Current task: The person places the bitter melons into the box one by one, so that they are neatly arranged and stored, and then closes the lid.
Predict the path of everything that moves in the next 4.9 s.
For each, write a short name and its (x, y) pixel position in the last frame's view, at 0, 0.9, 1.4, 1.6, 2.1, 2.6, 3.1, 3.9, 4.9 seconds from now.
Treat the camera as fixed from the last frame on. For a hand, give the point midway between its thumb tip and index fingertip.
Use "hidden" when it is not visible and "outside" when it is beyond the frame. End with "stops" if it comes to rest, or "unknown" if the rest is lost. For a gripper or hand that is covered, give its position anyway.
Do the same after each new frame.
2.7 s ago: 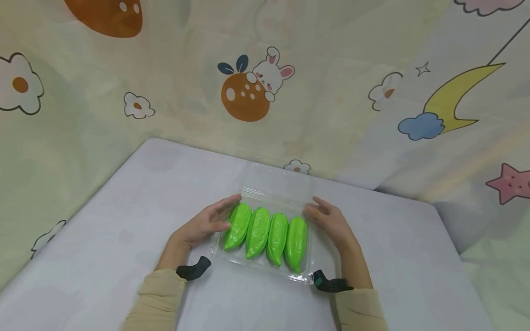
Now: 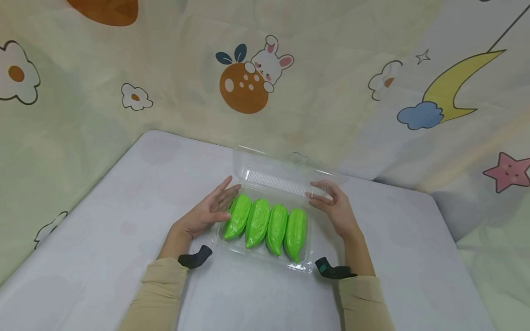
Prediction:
right hand: (314, 193) (314, 204) (316, 208) (316, 210) (314, 210) (321, 213) (318, 226) (314, 235) (315, 236)

